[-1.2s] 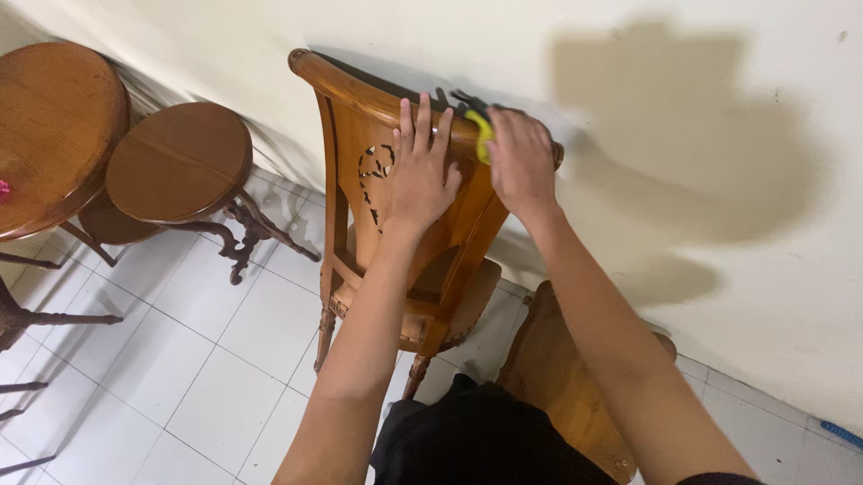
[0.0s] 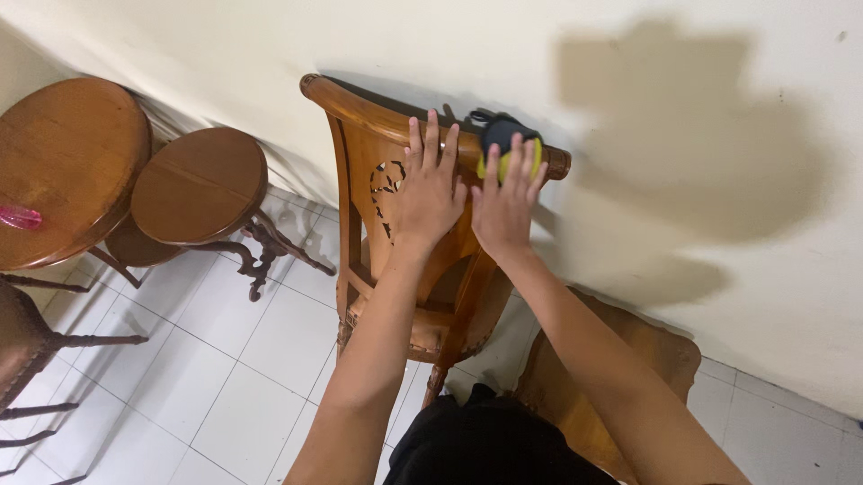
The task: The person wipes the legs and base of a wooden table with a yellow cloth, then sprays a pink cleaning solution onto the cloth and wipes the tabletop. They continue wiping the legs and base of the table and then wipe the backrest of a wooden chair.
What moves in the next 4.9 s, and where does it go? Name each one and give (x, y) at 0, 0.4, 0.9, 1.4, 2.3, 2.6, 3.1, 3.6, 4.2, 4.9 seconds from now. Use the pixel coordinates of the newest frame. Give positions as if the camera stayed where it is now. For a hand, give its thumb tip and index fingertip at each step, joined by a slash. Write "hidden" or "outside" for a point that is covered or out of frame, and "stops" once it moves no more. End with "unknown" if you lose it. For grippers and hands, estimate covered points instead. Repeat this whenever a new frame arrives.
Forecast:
yellow cloth with dark backing: (508, 147) (513, 144) (510, 145) (519, 147) (499, 139) (483, 145) (480, 148) (476, 151) (477, 152) (472, 166)
left hand: (459, 179)/(453, 124) (460, 185)/(457, 129) (461, 191)/(460, 132) (457, 192)/(469, 142) (448, 187)/(457, 131) (446, 186)/(453, 132) (450, 188)/(448, 136) (456, 184)/(448, 131) (454, 164)/(428, 126) (458, 154)/(450, 153)
right hand: (478, 181)/(494, 143) (491, 165)/(505, 133) (494, 170)/(501, 135) (501, 168)/(516, 135) (492, 164)/(497, 128) (470, 167)/(465, 133) (466, 182)/(467, 147) (490, 168)/(482, 132) (501, 128)/(487, 119) (489, 134)/(482, 123)

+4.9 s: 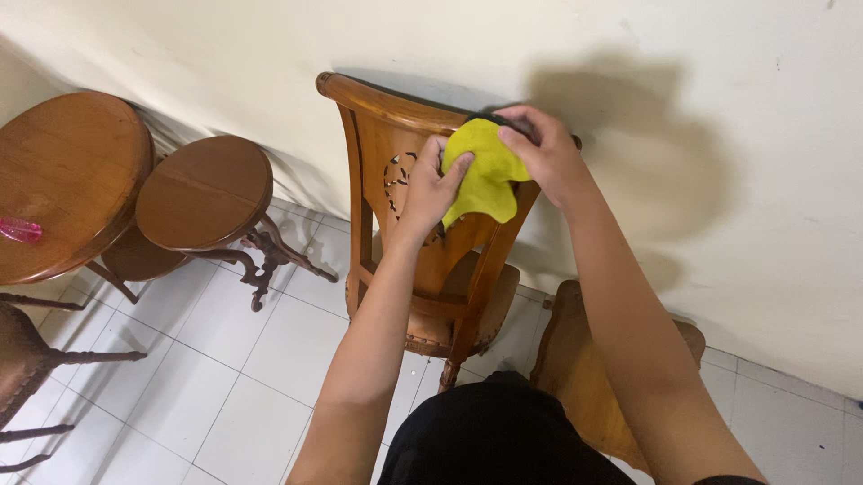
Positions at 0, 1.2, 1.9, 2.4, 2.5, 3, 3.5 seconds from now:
yellow cloth with dark backing: (483, 167) (484, 154) (481, 173) (500, 170) (504, 169) (511, 159) (511, 157)
left hand: (469, 156)/(461, 155) (469, 152)/(464, 105) (466, 175)/(447, 135) (477, 193)/(446, 148) (480, 196)/(448, 151) (483, 198)/(447, 154) (478, 201)/(443, 160)
right hand: (501, 136)/(493, 126) (511, 140)/(520, 109) (494, 184)/(515, 141) (501, 194)/(522, 146) (504, 195)/(525, 145) (508, 197)/(526, 146) (502, 196)/(515, 142)

